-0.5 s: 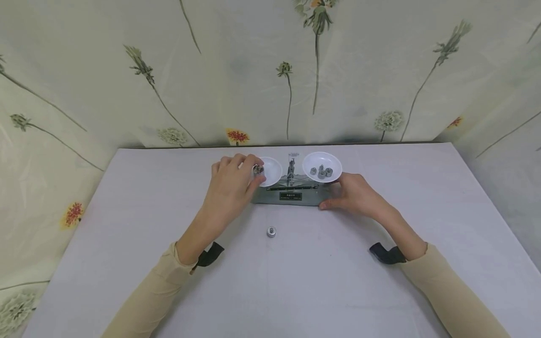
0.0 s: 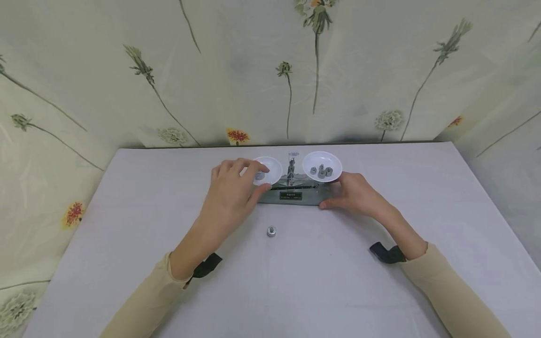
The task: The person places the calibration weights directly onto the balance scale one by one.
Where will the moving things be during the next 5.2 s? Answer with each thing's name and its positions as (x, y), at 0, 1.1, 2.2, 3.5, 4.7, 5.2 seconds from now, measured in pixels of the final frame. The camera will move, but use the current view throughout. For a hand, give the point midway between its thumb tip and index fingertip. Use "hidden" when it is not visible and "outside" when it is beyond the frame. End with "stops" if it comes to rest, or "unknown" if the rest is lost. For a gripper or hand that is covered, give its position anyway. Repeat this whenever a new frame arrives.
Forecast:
small silver calibration weight: (271, 232) (271, 232) (271, 232) (273, 231) (277, 222) (279, 211)
left hand: (278, 180) (293, 221) (290, 234) (286, 234) (289, 225) (292, 213)

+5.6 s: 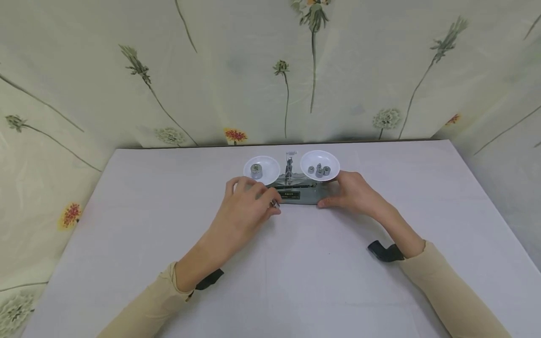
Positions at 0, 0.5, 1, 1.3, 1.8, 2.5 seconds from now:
small silver calibration weight: (275, 204) (272, 187) (274, 177) (274, 175) (272, 172) hidden
left hand: (288, 207) (285, 189) (286, 178) stops

